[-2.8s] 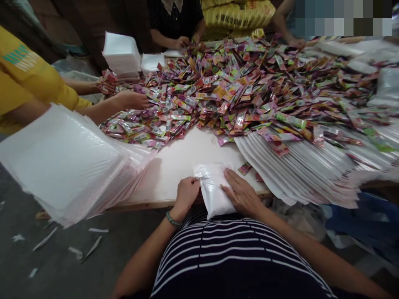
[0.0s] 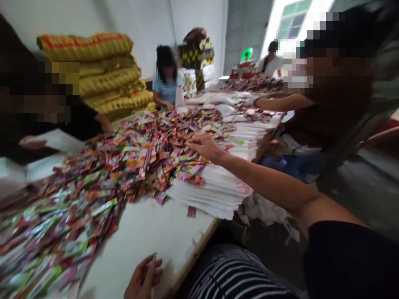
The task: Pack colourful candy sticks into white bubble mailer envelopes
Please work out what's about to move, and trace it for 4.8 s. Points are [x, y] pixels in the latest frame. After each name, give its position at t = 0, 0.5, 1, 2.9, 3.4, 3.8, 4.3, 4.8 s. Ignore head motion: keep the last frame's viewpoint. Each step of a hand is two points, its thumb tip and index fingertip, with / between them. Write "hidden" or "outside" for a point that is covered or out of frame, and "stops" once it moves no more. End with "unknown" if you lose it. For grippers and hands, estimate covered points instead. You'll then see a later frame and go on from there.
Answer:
bunch of colourful candy sticks: hidden hidden hidden hidden [158, 192] [142, 209] [152, 248] [151, 253]
right hand: [189, 143]/[187, 149] [172, 239]/[175, 241] [205, 215]/[205, 217] [206, 202]/[208, 204] [160, 199]/[157, 196] [149, 213]/[148, 214] [178, 225]/[174, 224] [155, 243]/[160, 241]

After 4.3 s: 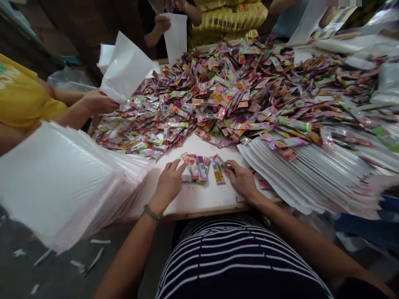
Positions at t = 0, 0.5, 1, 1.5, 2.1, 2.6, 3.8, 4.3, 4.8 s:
bunch of colourful candy sticks: [201, 169] [197, 170] [195, 173] [204, 171] [204, 171] [203, 186] [203, 183] [207, 178] [198, 178]
left hand: [179, 173]/[188, 164] [187, 174]/[191, 168] [187, 181]/[192, 178] [176, 189]/[185, 174] [194, 187]/[203, 165] [184, 193]/[199, 182] [193, 195]/[205, 177] [201, 196]/[202, 159] [203, 190]/[197, 156]
right hand: [228, 168]/[224, 165] [204, 167]/[206, 168] [200, 172]/[202, 172] [186, 189]/[181, 186] [211, 179]/[212, 166] [244, 182]/[232, 167] [203, 140]/[201, 142] [203, 151]/[204, 152] [193, 189]/[192, 170]

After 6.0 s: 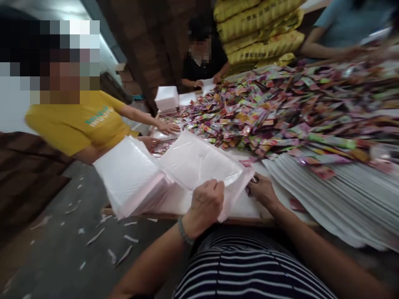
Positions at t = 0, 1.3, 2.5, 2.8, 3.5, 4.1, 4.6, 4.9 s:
white bubble mailer: [203, 169] [208, 158] [215, 145] [205, 149] [205, 182] [213, 199] [220, 201] [220, 201]
bunch of colourful candy sticks: [251, 183] [238, 178] [218, 134] hidden hidden hidden hidden hidden
bunch of colourful candy sticks: hidden hidden hidden hidden hidden [218, 157] [228, 161] [228, 162]
left hand: [216, 190]/[219, 191] [227, 177]/[228, 181] [209, 133]/[203, 138] [198, 137]/[191, 143] [212, 183]/[212, 186] [229, 199]/[228, 202] [211, 161]/[216, 163] [215, 155]/[217, 153]
right hand: [245, 179]/[243, 179] [239, 181]/[234, 179] [224, 146]/[215, 146] [213, 145]/[205, 132] [235, 126]/[233, 126] [227, 157]/[226, 160] [240, 162]/[236, 160] [235, 173]/[234, 166]

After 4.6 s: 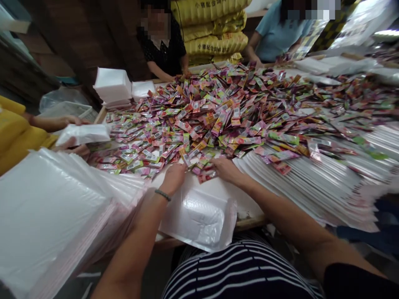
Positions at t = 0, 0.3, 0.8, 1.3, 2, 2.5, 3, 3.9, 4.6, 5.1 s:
white bubble mailer: [196, 218] [196, 218] [196, 218] [196, 218] [196, 218] [196, 218] [196, 218] [196, 218] [196, 218] [194, 210]
bunch of colourful candy sticks: [201, 167] [201, 168] [195, 159] [187, 163] [184, 161] [175, 158] [181, 163] [167, 169] [189, 166] [242, 180]
left hand: [183, 171]/[188, 171] [186, 162]/[188, 159] [199, 173]/[195, 171] unknown
right hand: [213, 167]/[209, 164] [209, 179]/[207, 171] [209, 160]/[200, 158] [212, 161]/[211, 164] [197, 164]/[195, 166] [197, 152]/[193, 152] [206, 174]/[207, 174] [186, 137]/[191, 139] [185, 161]/[184, 163] [235, 190]/[241, 171]

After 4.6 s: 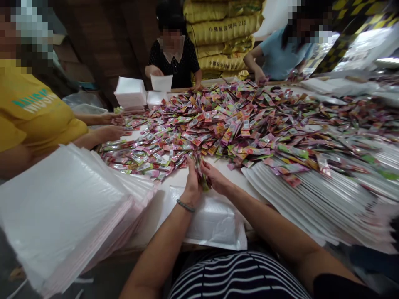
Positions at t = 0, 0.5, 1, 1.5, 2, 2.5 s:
white bubble mailer: [209, 220] [203, 214] [193, 212] [193, 216] [225, 179] [228, 173]
bunch of colourful candy sticks: [201, 170] [253, 187] [230, 221] [230, 215] [236, 174] [228, 163]
left hand: [192, 155]/[207, 162] [249, 232]/[249, 223] [222, 221]/[231, 211] [223, 215]/[233, 206] [216, 181]/[215, 174] [221, 209]/[193, 170]
right hand: [198, 164]/[196, 167] [246, 197]/[252, 179] [237, 218]/[227, 210] [232, 226]/[223, 214] [261, 205]/[290, 171] [235, 194]/[229, 175]

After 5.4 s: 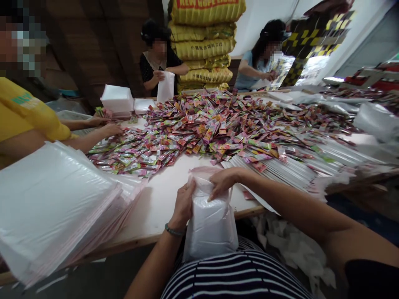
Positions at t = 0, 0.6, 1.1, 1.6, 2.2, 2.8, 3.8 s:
left hand: [196, 177]/[201, 181] [188, 177]/[190, 173] [192, 177]/[192, 177] [193, 188]/[190, 187] [185, 194]/[193, 185] [179, 204]/[190, 194] [175, 206]/[176, 210]

